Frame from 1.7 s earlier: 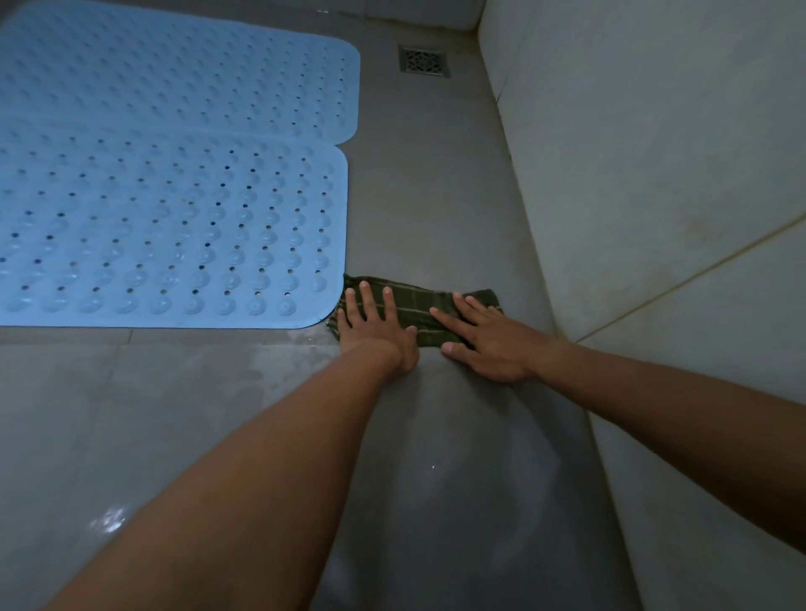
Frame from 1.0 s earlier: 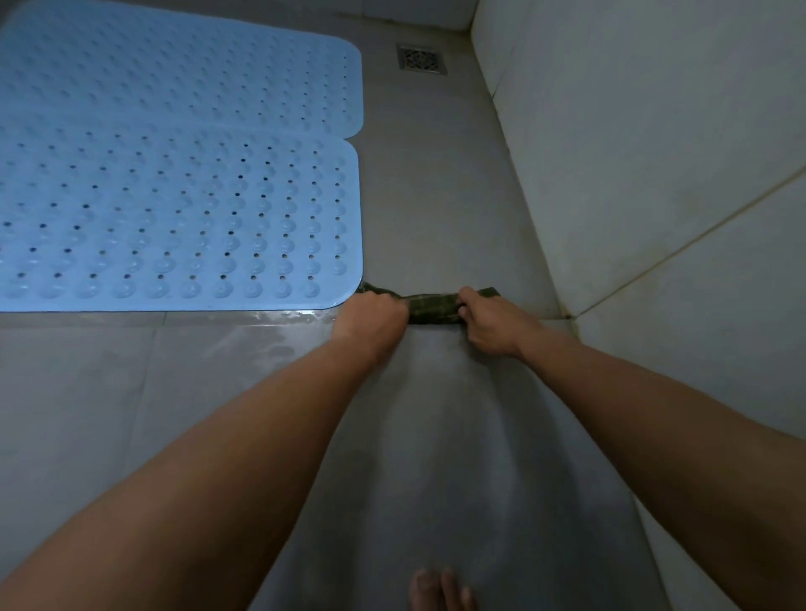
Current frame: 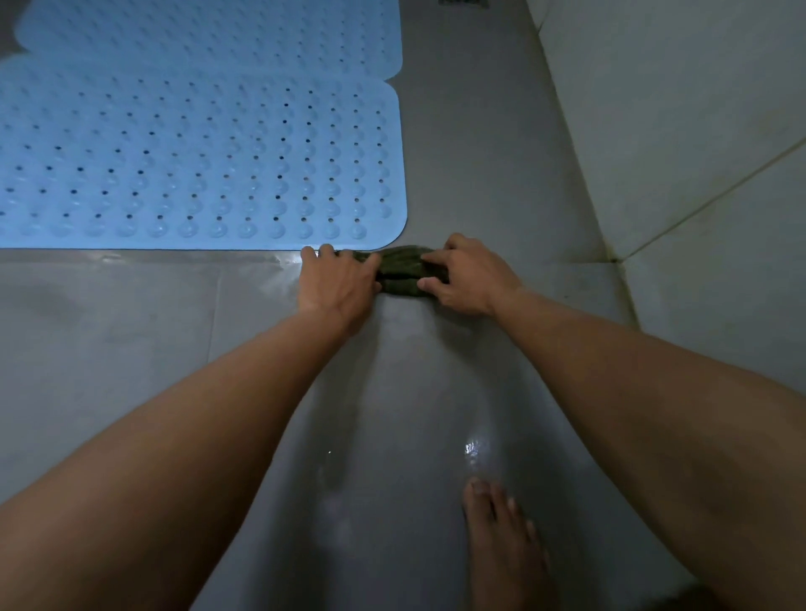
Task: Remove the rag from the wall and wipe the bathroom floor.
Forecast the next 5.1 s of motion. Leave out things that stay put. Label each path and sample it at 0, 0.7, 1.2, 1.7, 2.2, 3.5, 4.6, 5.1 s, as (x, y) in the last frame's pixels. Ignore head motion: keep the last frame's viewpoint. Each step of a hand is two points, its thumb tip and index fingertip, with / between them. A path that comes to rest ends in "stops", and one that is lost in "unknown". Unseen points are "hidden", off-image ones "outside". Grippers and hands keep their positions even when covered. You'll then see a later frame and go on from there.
green plaid rag: (402, 270) (373, 277) (352, 274) (306, 276) (259, 278) (50, 275) outside outside
left hand: (379, 277)/(369, 262) (350, 280)/(323, 264) (331, 279)/(310, 264) (279, 284)/(260, 250) (228, 286)/(211, 251) (11, 274)/(4, 249) outside outside
right hand: (420, 279)/(423, 255) (391, 285)/(389, 255) (372, 283)/(372, 259) (326, 283)/(326, 253) (278, 286)/(283, 251) (71, 292)/(70, 259) outside outside

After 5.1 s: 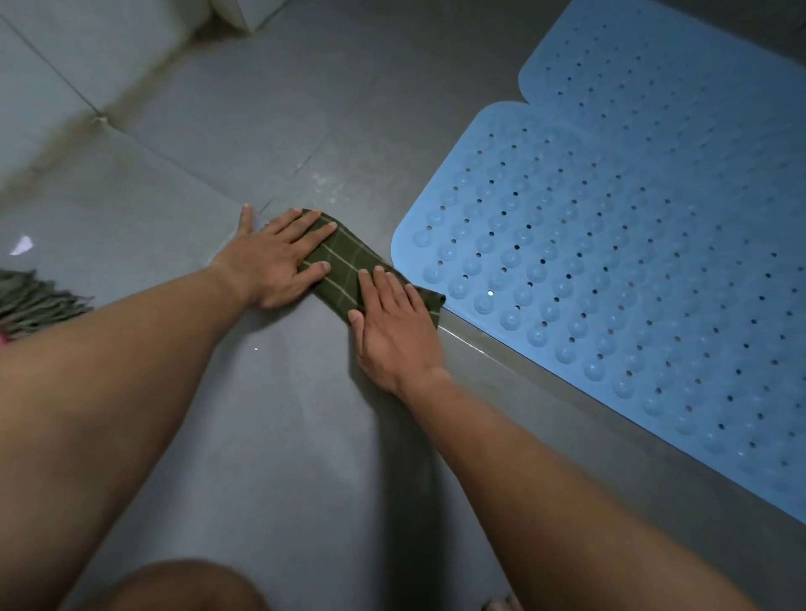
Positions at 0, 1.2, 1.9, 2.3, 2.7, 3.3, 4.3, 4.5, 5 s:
green plaid rag: (351, 272) (323, 209) (323, 199) (324, 197) (332, 172) (358, 134) (376, 115) stops
left hand: (328, 260)/(332, 217) (304, 197)/(310, 158) (305, 183)/(309, 147) (310, 189)/(310, 148) (316, 164)/(319, 125) (342, 131)/(343, 93) (363, 109)/(366, 73) stops
right hand: (357, 307)/(368, 267) (315, 242)/(332, 213) (311, 248)/(333, 234) (310, 232)/(330, 201) (326, 200)/(346, 168) (362, 155)/(381, 125) (383, 127)/(407, 102) (383, 125)/(407, 102) (387, 122)/(409, 102)

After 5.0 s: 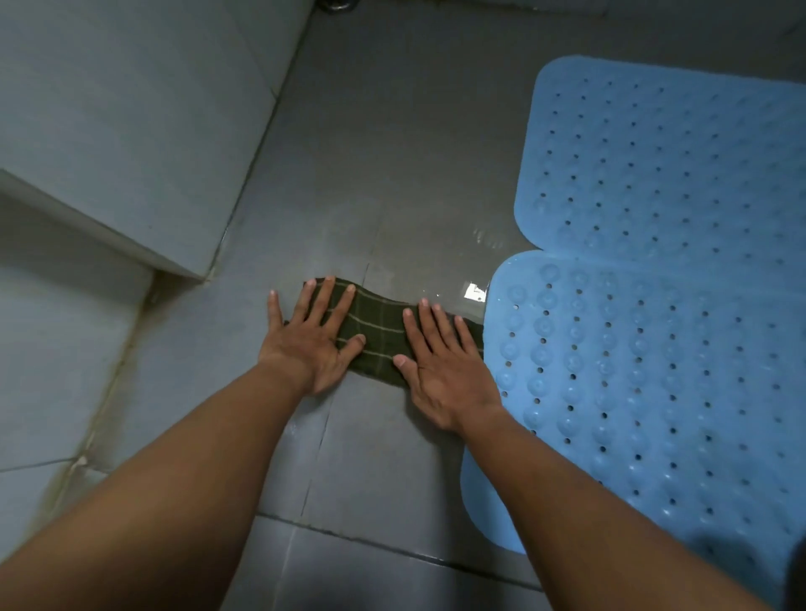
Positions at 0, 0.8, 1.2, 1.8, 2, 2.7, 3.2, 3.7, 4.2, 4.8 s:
green plaid rag: (384, 334) (390, 291) (403, 249) (416, 212) (420, 198) (445, 121) (446, 99) (459, 70) (465, 50) (473, 28)
left hand: (363, 332)/(347, 280) (372, 289)/(358, 245) (389, 247)/(375, 205) (401, 208)/(388, 169) (408, 191)/(395, 152) (435, 108)/(423, 76) (436, 92)/(426, 61) (446, 60)/(434, 30) (445, 32)/(439, 11) (442, 9)/(440, 3)
right hand: (401, 352)/(411, 306) (419, 292)/(455, 258) (422, 249)/(463, 221) (432, 207)/(472, 181) (437, 196)/(477, 171) (458, 115)/(495, 92) (462, 89)/(497, 67) (474, 63)/(505, 41) (482, 40)/(511, 17) (505, 23)/(510, 15)

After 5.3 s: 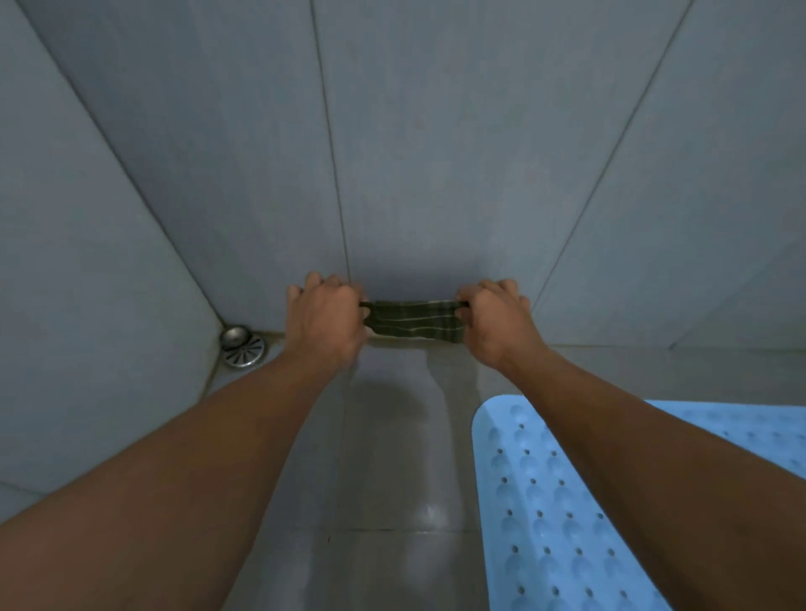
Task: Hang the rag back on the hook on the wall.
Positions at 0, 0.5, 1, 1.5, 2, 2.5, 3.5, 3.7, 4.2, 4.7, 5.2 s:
green plaid rag: (409, 320) (431, 141) hidden hidden hidden hidden hidden hidden hidden hidden hidden
left hand: (361, 306)/(360, 301) (335, 79)/(344, 96) unknown
right hand: (465, 307)/(460, 305) (543, 89)/(516, 104) unknown

